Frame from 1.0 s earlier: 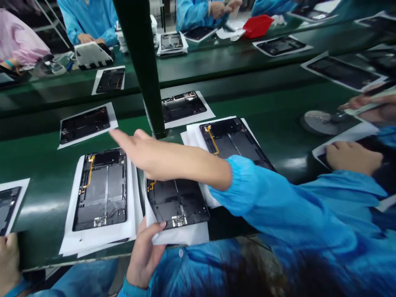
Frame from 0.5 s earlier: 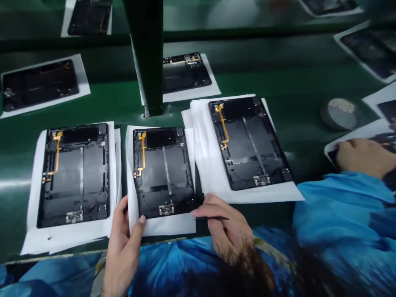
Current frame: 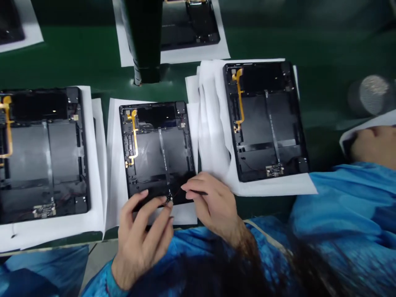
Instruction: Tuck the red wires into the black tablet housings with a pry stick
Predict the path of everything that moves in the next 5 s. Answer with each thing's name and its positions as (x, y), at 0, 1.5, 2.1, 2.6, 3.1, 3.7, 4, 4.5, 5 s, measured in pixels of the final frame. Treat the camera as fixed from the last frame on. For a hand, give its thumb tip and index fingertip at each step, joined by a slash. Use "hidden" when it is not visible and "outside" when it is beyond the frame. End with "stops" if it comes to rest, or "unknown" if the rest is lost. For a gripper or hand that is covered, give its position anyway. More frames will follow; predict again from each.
black pry stick: (197, 192) (185, 174) (206, 191) (207, 184) (213, 191) (207, 195) (209, 193) (201, 200) (208, 210)
left hand: (166, 217)/(170, 210) (163, 204)/(173, 195) (166, 203)/(179, 191) (166, 205)/(180, 192) (166, 204)/(179, 191) (165, 203)/(180, 190) (166, 203)/(181, 189) (165, 203)/(179, 191) (165, 209)/(170, 198)
right hand: (190, 189)/(180, 191) (179, 179)/(177, 189) (192, 190)/(186, 185) (197, 185)/(190, 185) (202, 187)/(195, 184) (194, 192)/(187, 189) (196, 192)/(189, 187) (193, 195)/(183, 196) (192, 206)/(182, 203)

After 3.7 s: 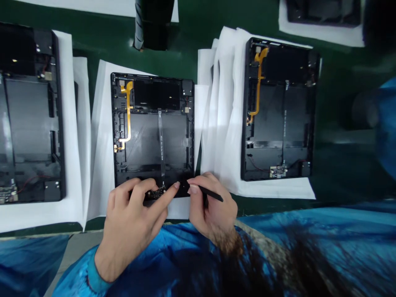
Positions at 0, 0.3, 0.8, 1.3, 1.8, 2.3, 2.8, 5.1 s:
black pry stick: (207, 191) (209, 190) (200, 197) (207, 208) (203, 205) (202, 205) (197, 217) (193, 212)
left hand: (157, 196)/(176, 183) (158, 196)/(177, 183) (158, 195)/(174, 184) (157, 204)/(164, 191) (160, 206)/(161, 193) (156, 200)/(166, 193) (156, 203)/(165, 194) (157, 203)/(166, 192)
right hand: (192, 187)/(186, 183) (194, 187)/(188, 182) (191, 190)/(180, 190) (189, 202)/(179, 199) (191, 202)/(178, 197) (191, 201)/(180, 198) (187, 203)/(176, 200) (186, 200)/(171, 199)

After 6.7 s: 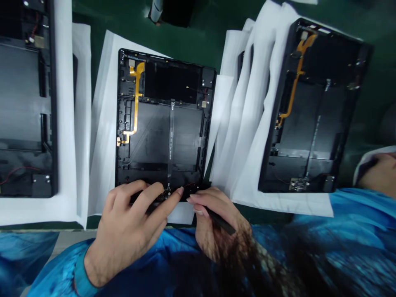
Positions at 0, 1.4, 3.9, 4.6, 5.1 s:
black pry stick: (213, 215) (213, 222) (202, 212) (210, 205) (219, 198)
left hand: (164, 203)/(179, 190) (166, 215)/(166, 191) unknown
right hand: (197, 205)/(189, 199) (195, 207)/(185, 204) (189, 197)/(176, 202) (199, 192)/(183, 198) (204, 187)/(190, 192)

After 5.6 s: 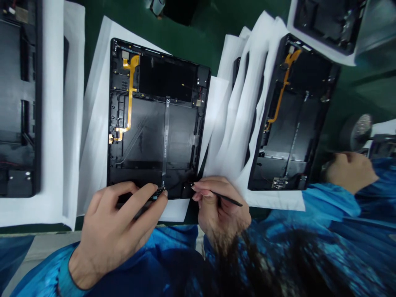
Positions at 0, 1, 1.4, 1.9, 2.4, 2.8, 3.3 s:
black pry stick: (219, 195) (216, 202) (217, 197) (214, 195) (212, 193) (206, 203) (216, 198)
left hand: (157, 205)/(161, 193) (159, 200)/(161, 189) (160, 197)/(164, 188) (152, 194)/(166, 186) (152, 197)/(164, 189) (144, 200)/(159, 188) (144, 198)/(152, 190)
right hand: (205, 184)/(194, 188) (200, 189)/(193, 188) (202, 187)/(195, 185) (198, 185)/(191, 184) (194, 187)/(186, 186) (192, 191)/(183, 187) (201, 188)/(194, 184)

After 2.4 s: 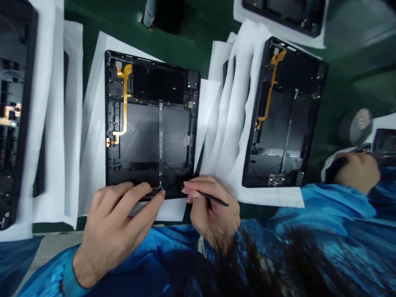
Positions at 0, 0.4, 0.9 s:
black pry stick: (207, 196) (202, 206) (211, 200)
left hand: (148, 202)/(160, 193) (141, 205)/(156, 192) (142, 202)/(149, 194)
right hand: (190, 189)/(181, 189) (189, 194)/(178, 190) (197, 190)/(189, 187)

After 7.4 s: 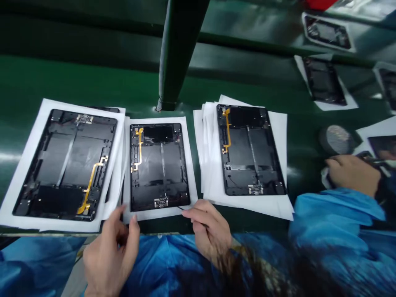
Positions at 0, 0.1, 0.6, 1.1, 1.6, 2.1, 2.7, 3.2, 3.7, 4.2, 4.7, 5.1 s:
black pry stick: (191, 214) (193, 216) (188, 221) (188, 219) (191, 218) (192, 218) (195, 215) (198, 213) (202, 210) (202, 203) (194, 209) (189, 217)
left hand: (157, 255)/(146, 246) (165, 256)/(147, 244) (159, 209)/(168, 201) (159, 208)/(168, 200) (159, 208)/(169, 199) (160, 207)/(170, 198) (163, 207)/(173, 198) (166, 206)/(174, 194) (169, 208)/(177, 191) (169, 208)/(179, 194) (164, 213)/(174, 197) (161, 219)/(167, 208)
right hand: (197, 220)/(180, 213) (192, 218)/(179, 211) (184, 220)/(174, 212) (185, 218)/(175, 205) (184, 212)/(176, 203) (185, 212)/(175, 204) (189, 208)/(179, 201) (191, 206)/(181, 197) (195, 206)/(185, 195) (194, 199)/(187, 194) (187, 202)/(180, 195) (181, 210)/(174, 205)

